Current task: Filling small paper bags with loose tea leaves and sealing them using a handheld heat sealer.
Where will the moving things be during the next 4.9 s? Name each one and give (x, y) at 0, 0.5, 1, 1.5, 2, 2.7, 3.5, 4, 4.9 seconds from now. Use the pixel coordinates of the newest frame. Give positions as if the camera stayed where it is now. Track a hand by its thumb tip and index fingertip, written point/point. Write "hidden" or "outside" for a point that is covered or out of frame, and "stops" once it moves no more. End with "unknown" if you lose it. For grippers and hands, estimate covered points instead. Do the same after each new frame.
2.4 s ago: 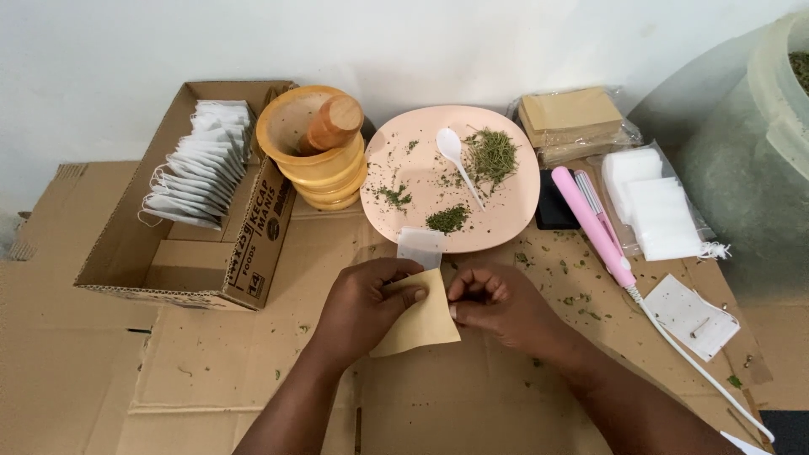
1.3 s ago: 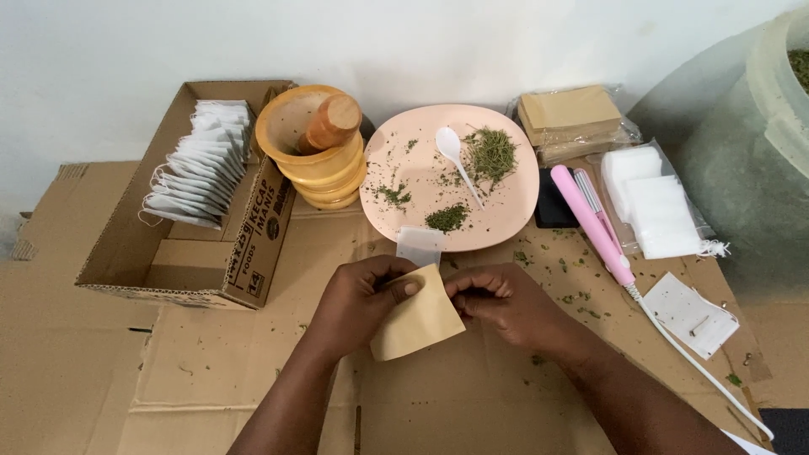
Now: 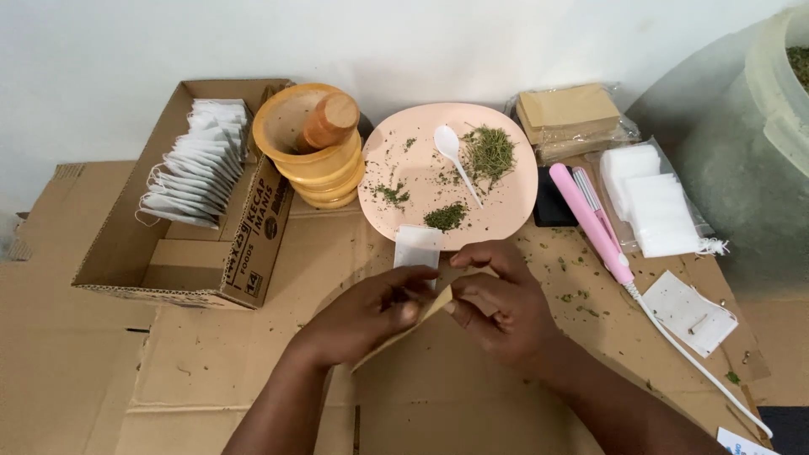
brown kraft paper pouch: (411, 324) (419, 312) (418, 302) (415, 300) (409, 312) (404, 310) (405, 309) (407, 315) (410, 317)
left hand: (422, 302)/(432, 270) (415, 328)/(440, 289) (408, 319)/(434, 285) (394, 320)/(425, 285) (397, 344)/(425, 285) (376, 338)/(417, 287) (371, 346)/(413, 273) (379, 349)/(418, 275) (398, 356)/(420, 275)
right hand: (446, 297)/(452, 297) (442, 295)/(452, 296) (436, 290)/(441, 294) (429, 302)/(439, 301) (428, 327)/(444, 333) (430, 329)/(414, 302) (434, 317)/(432, 317) (425, 332)/(447, 334) (426, 335)/(439, 335)

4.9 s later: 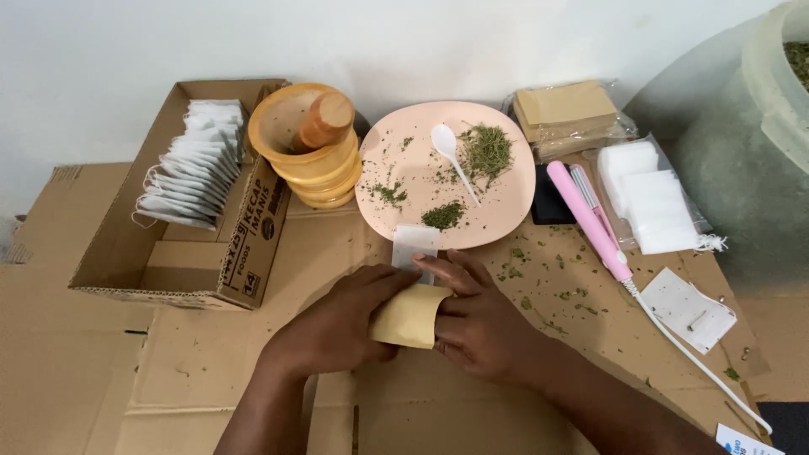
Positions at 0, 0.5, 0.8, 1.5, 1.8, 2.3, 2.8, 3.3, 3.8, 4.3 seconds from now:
brown kraft paper pouch: (407, 317) (408, 315) (404, 310) (394, 302) (384, 291) (367, 275) (364, 275) (371, 283) (373, 300) (366, 300)
white filled tea bag: (413, 249) (413, 249) (413, 249) (413, 249) (413, 249) (410, 260) (413, 258) (423, 232) (384, 268) (397, 277)
left hand: (396, 356)/(417, 274) (403, 361)/(423, 282) (402, 343)/(421, 282) (399, 333)/(415, 274) (385, 325)/(399, 255) (377, 308)/(384, 239) (372, 310)/(387, 239) (376, 318)/(397, 246) (375, 327)/(402, 259) (364, 331)/(402, 263)
right hand: (422, 335)/(436, 335) (425, 332)/(446, 339) (424, 328)/(422, 326) (427, 317)/(413, 313) (457, 260)/(440, 233) (424, 235)/(421, 211) (428, 235)/(420, 219) (461, 213)/(452, 200) (424, 245)/(414, 241) (426, 249)/(414, 249)

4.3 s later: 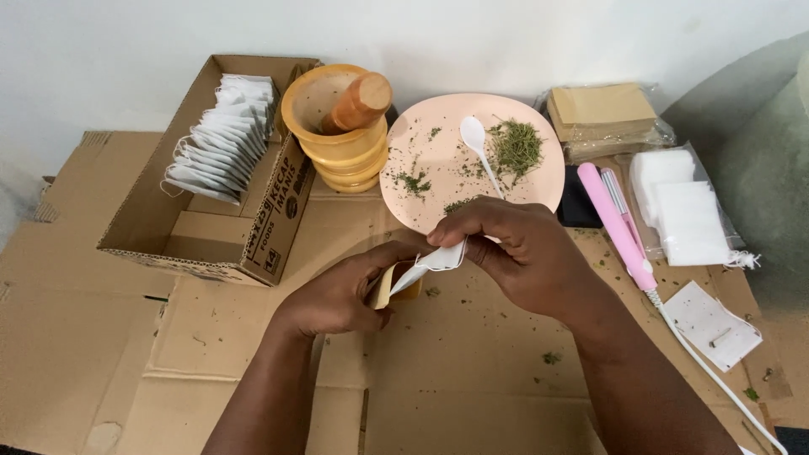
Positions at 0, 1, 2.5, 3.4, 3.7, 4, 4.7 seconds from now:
brown kraft paper pouch: (387, 287) (384, 285) (386, 286) (383, 288) (387, 287) (385, 285) (394, 269)
white filled tea bag: (430, 264) (417, 285) (409, 297) (404, 298) (408, 299) (404, 301) (409, 288)
left hand: (382, 317)/(425, 253) (389, 312)/(429, 247) (382, 316)/(432, 254) (385, 316)/(432, 252) (382, 316)/(429, 248) (383, 309)/(428, 244) (386, 293)/(426, 230)
right hand: (455, 239)/(443, 239) (432, 274)/(425, 275) (411, 284)/(411, 291) (412, 289)/(417, 288) (417, 288)/(419, 284) (409, 289)/(406, 287) (415, 275)/(413, 273)

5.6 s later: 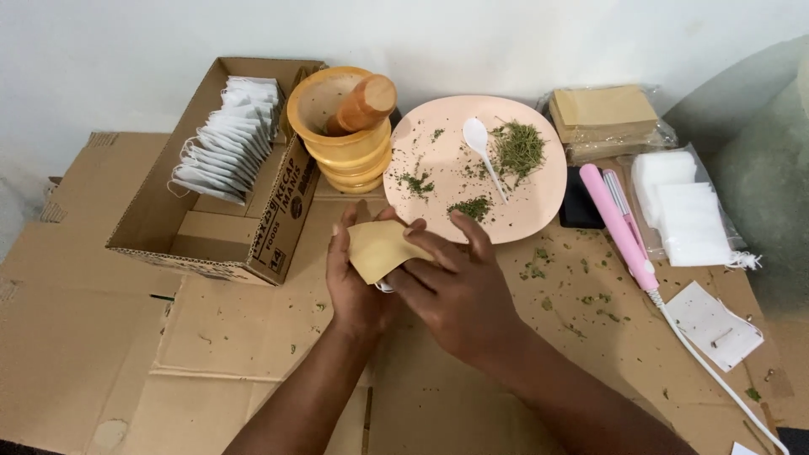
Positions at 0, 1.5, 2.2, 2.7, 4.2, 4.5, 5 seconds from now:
brown kraft paper pouch: (382, 248) (412, 199) (429, 195) (433, 198) stops
white filled tea bag: (384, 284) (414, 228) (433, 223) (440, 227) hidden hidden hidden
left hand: (339, 225)/(356, 204) (368, 174)/(412, 167) (393, 182)/(426, 170) (399, 180)/(428, 168) (395, 173)/(426, 163) (403, 176)/(430, 167) (395, 171)/(423, 163)
right hand: (391, 277)/(393, 278) (425, 241)/(424, 227) (458, 222)/(442, 215) (454, 233)/(451, 222) (469, 239)/(468, 231) (470, 245)/(475, 250) (475, 240)/(462, 229)

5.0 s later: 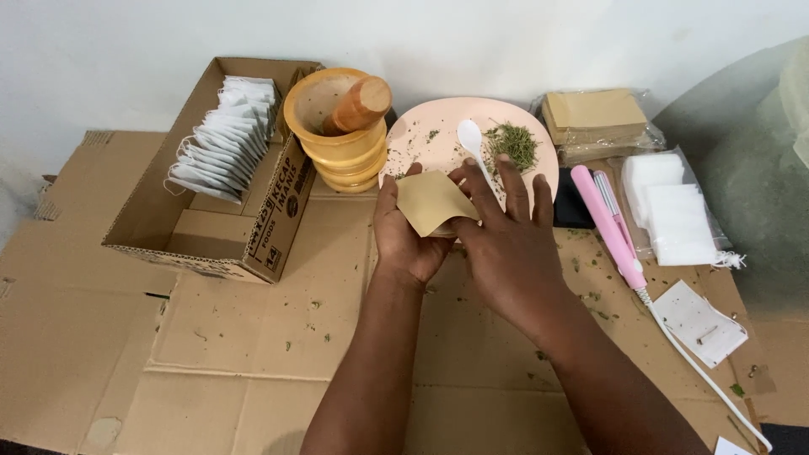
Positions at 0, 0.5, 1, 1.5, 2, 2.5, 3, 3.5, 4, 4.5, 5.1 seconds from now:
right hand: (468, 242)/(455, 231) (474, 237)/(449, 222) (462, 222)/(437, 220) (457, 227)/(447, 226) (456, 228)/(446, 225) (452, 230)/(447, 226) (458, 225)/(450, 224) (459, 216)/(456, 216) (482, 214)/(461, 219) (466, 231)/(444, 220) (463, 244)/(454, 232)

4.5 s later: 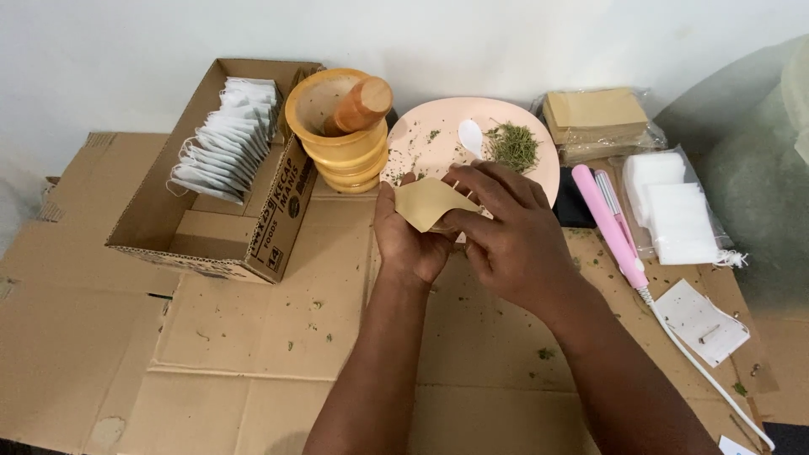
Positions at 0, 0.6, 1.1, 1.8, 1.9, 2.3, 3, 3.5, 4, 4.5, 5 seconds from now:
brown kraft paper pouch: (429, 201) (434, 203) (434, 204) (441, 205) (442, 203) (436, 202) (436, 201) (439, 202) (426, 196) (457, 191) (471, 273)
left hand: (388, 187)/(415, 176) (390, 182)/(424, 164) (396, 184)/(422, 166) (405, 184)/(426, 157) (407, 184)/(426, 157) (401, 185)/(420, 159) (402, 185)/(427, 164) (405, 185)/(433, 169) (418, 192)/(434, 160) (428, 188)/(421, 165) (445, 251)/(444, 206)
right hand: (466, 230)/(444, 219) (463, 243)/(454, 231) (466, 251)/(467, 239) (468, 227)/(468, 217) (464, 227)/(464, 218) (460, 238)/(463, 240) (463, 242)/(462, 236) (471, 240)/(465, 233) (475, 197)/(487, 168) (499, 199)/(519, 157) (498, 237)/(474, 190)

